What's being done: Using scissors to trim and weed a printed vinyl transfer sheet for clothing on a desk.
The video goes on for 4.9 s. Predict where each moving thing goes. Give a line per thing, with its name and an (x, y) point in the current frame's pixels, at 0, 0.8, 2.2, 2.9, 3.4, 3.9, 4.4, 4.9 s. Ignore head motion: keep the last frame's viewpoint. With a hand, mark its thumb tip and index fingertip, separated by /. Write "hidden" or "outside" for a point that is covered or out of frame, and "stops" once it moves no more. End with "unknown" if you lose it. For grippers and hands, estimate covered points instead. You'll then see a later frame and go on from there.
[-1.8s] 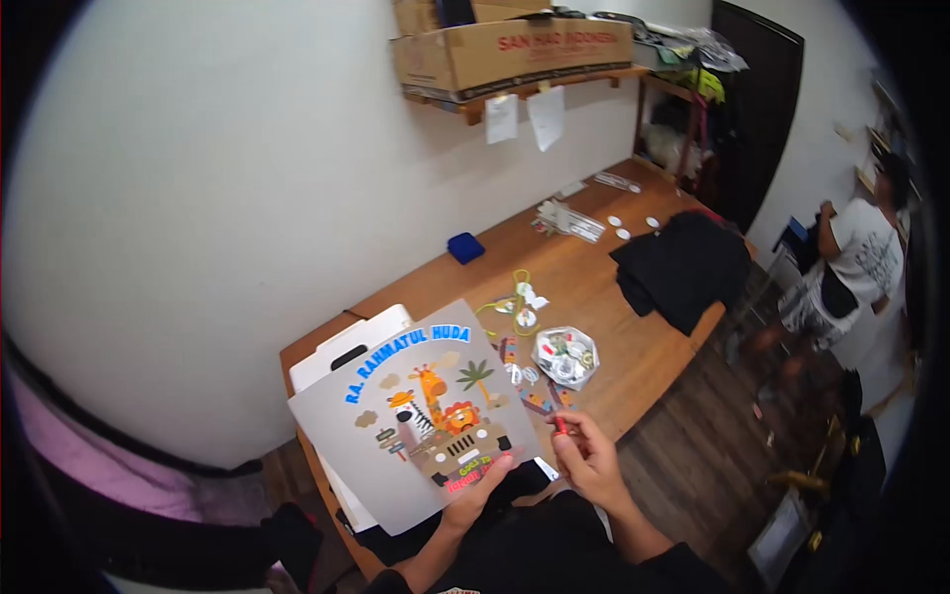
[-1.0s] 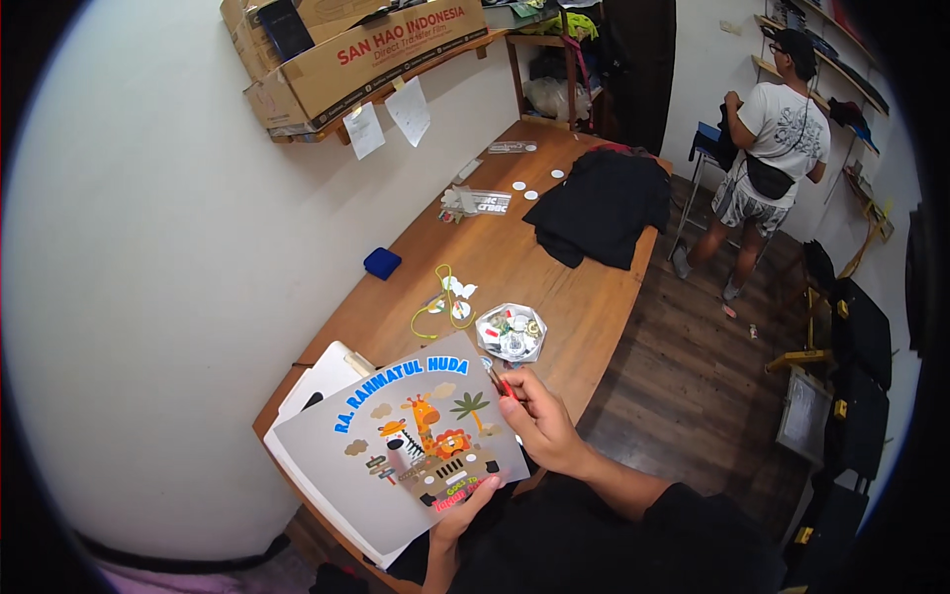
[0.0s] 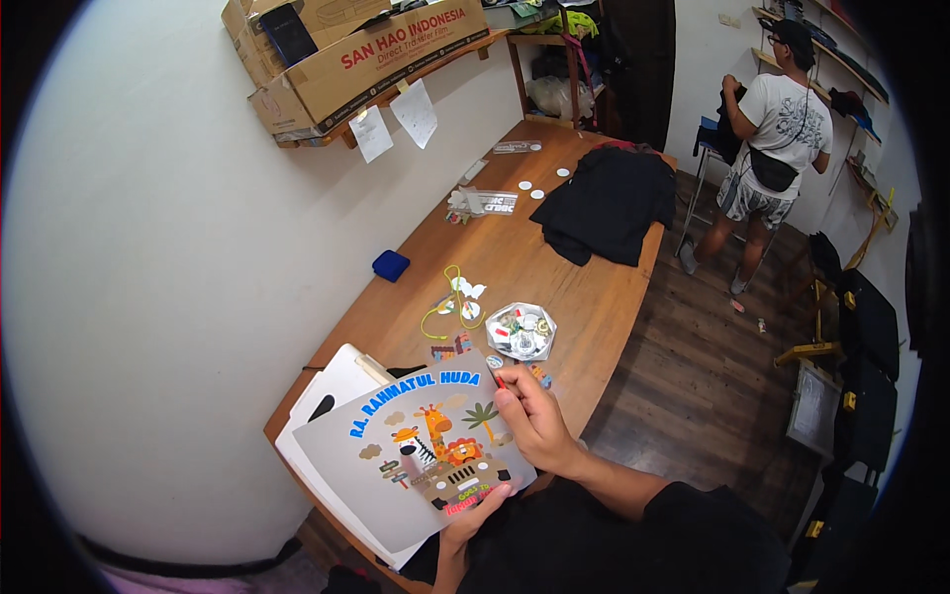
red-handled snip scissors: (500, 383) (478, 367) (490, 377) (498, 379) (495, 370) (497, 360) stops
left hand: (499, 483)/(496, 467) (488, 483)/(474, 454) (493, 495)/(480, 465) (496, 497)/(483, 468) (497, 491)/(487, 466) (494, 485)/(487, 466) (487, 485)/(480, 465) (483, 487)/(476, 469)
right hand: (490, 394)/(485, 380) (471, 377)/(464, 366) (485, 390)/(477, 378) (492, 393)/(484, 380) (490, 384)/(481, 373) (487, 372)/(479, 360) stops

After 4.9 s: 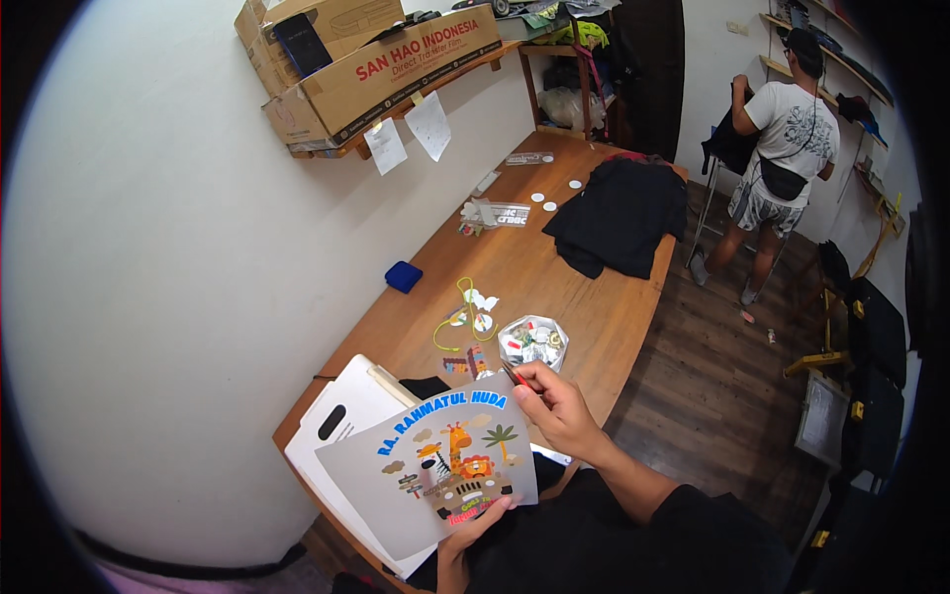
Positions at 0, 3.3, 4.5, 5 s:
translucent transfer sheet with safari animal print: (435, 460) (330, 550) (370, 486) (394, 483)
red-handled snip scissors: (518, 379) hidden (467, 453) (484, 442)
left hand: (502, 501)/(496, 484) outside/(375, 556) (458, 535)/(441, 504) (479, 536)/(466, 510)

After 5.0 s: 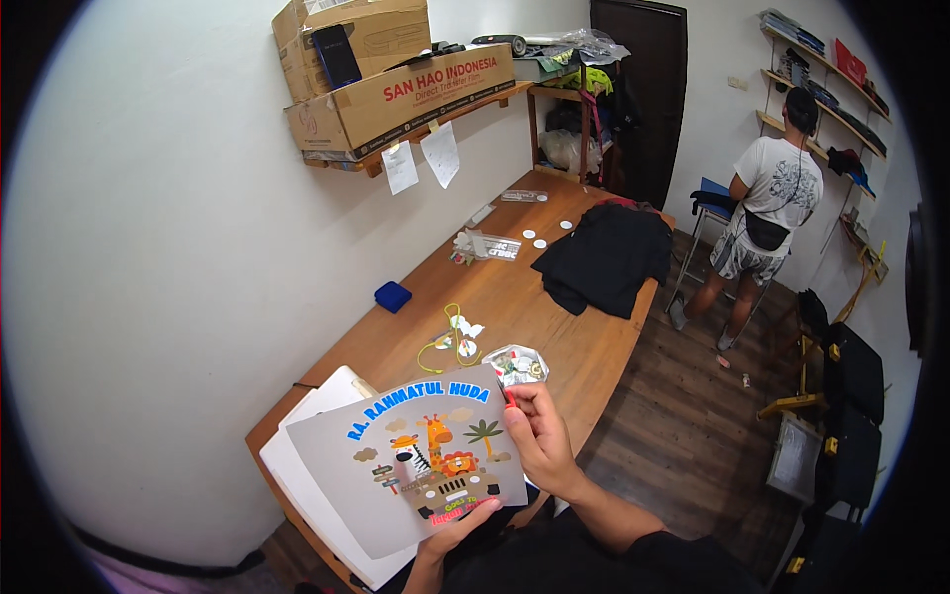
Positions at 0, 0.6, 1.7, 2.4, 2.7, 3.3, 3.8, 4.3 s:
translucent transfer sheet with safari animal print: (410, 453) (421, 455) (470, 456) (468, 457) (466, 448) (428, 447) (362, 456) (471, 430)
red-handled snip scissors: (509, 398) (521, 401) (561, 374) (559, 369) (552, 359) (533, 366) (495, 438) (551, 309)
left hand: (487, 504)/(475, 480) (502, 506)/(488, 477) (553, 489)/(532, 464) (552, 490)/(530, 468) (545, 481)/(526, 461) (507, 475)/(484, 453) (449, 479)/(428, 461) (545, 452)/(501, 428)
right hand: (500, 412)/(498, 393) (513, 415)/(509, 398) (558, 387)/(548, 375) (554, 382)/(545, 371) (549, 372)/(541, 364) (533, 348)/(516, 355) (485, 424)/(473, 421) (530, 317)/(521, 303)

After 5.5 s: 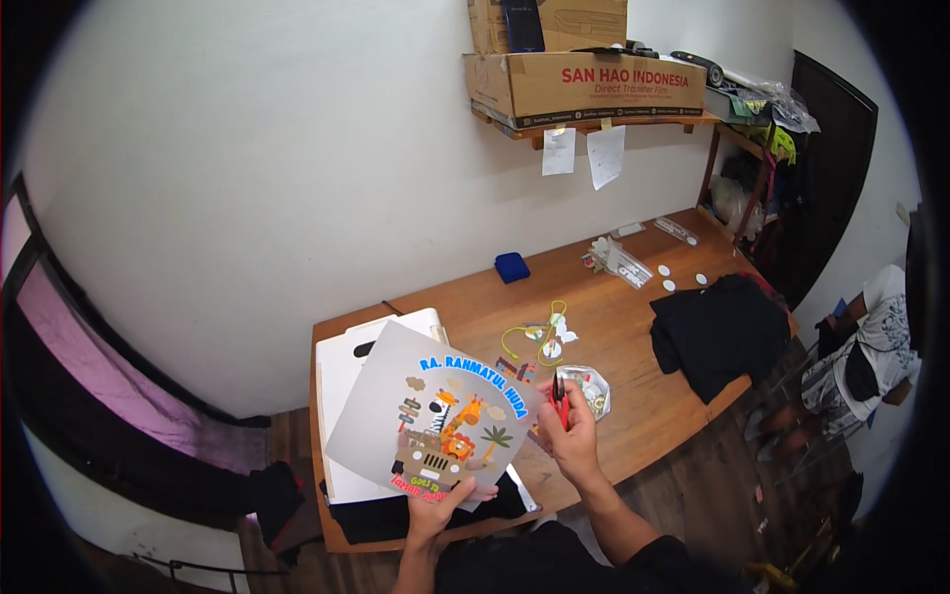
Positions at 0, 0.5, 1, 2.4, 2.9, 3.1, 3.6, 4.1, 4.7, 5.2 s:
translucent transfer sheet with safari animal print: (432, 416) (393, 411) (390, 410) (314, 376) (336, 390) (346, 390) (348, 388) (365, 373) (362, 376) (368, 382)
red-handled snip scissors: (560, 402) (524, 422) (507, 432) (420, 413) (435, 425) (441, 424) (452, 414) (461, 409) (463, 401) (470, 405)
left hand: (463, 478)/(448, 447) (421, 470)/(412, 439) (415, 471)/(408, 440) (355, 425)/(345, 398) (389, 426)/(359, 393) (396, 429)/(364, 397) (398, 423)/(371, 394) (379, 424)/(362, 388) (391, 422)/(360, 393) (397, 429)/(363, 399)
right hand: (535, 406)/(536, 391) (503, 422)/(507, 399) (486, 429)/(494, 409) (413, 419)/(410, 400) (417, 423)/(430, 405) (423, 420)/(434, 403) (436, 415)/(444, 399) (438, 391)/(446, 383) (453, 405)/(461, 384) (457, 407)/(467, 389)

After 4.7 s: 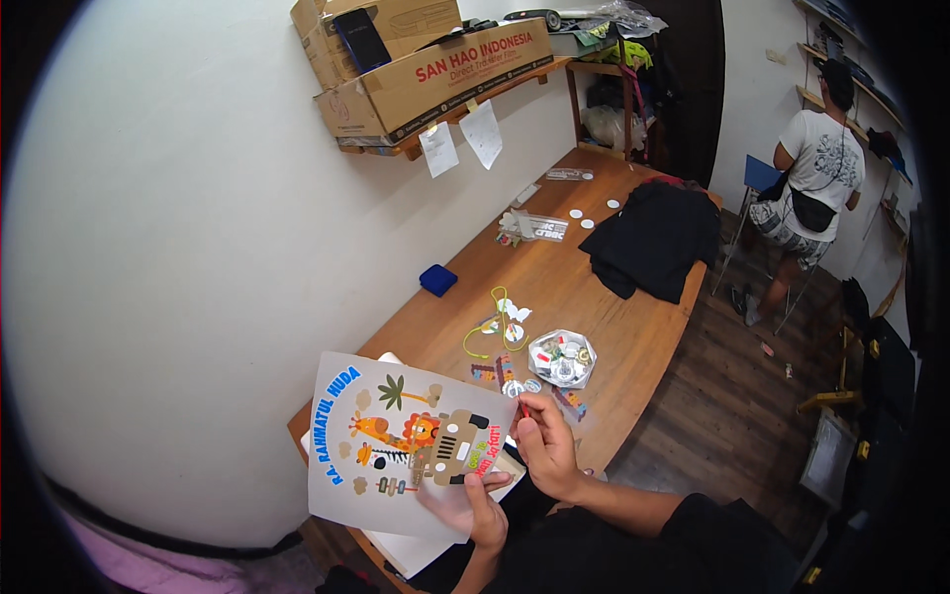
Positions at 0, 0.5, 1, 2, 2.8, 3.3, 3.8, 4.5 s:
red-handled snip scissors: (524, 410) (531, 410) (534, 413) (551, 415) (547, 421) (545, 414) (546, 422) (550, 428)
right hand: (518, 420)/(511, 395) (521, 419)/(518, 397) (528, 422)/(520, 402) (532, 423)/(529, 399) (526, 432)/(523, 405) (527, 426)/(524, 403) (527, 433)/(524, 407) (529, 437)/(527, 413)

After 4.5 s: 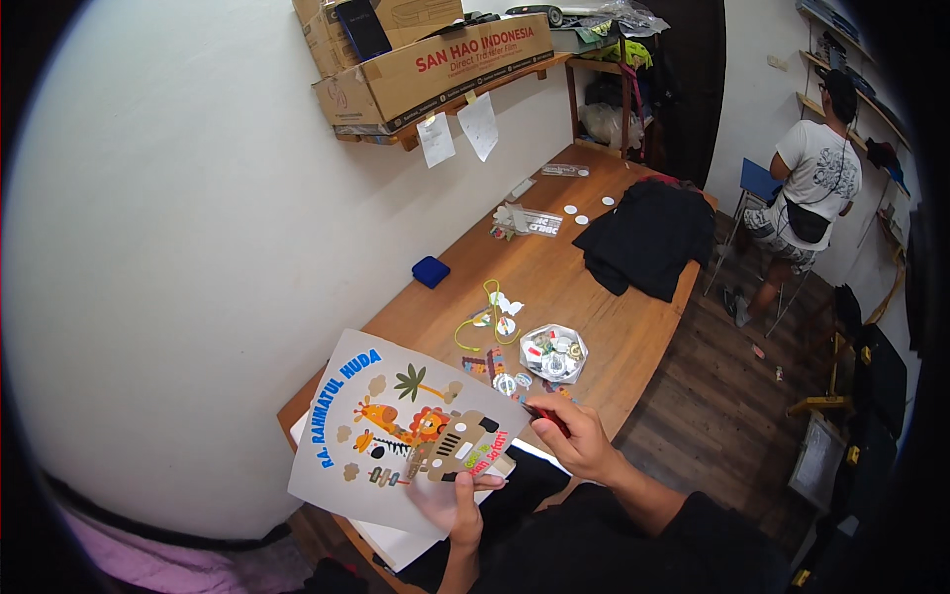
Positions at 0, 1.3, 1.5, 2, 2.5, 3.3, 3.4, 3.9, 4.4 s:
translucent transfer sheet with safari animal print: (401, 435) (450, 526) (454, 496) (438, 432) (428, 419) (439, 416) stops
red-handled snip scissors: (548, 417) (507, 440) (510, 428) (538, 404) (553, 391) (559, 383) stops
left hand: (455, 472)/(405, 451) (400, 528)/(353, 464) (421, 504)/(404, 478) (414, 474)/(389, 448) (457, 469)/(376, 454) (466, 453)/(385, 445) stops
right hand: (526, 426)/(524, 402) (482, 456)/(475, 443) (482, 441)/(476, 428) (508, 409)/(510, 397) (528, 395)/(524, 376) (544, 393)/(541, 370) stops

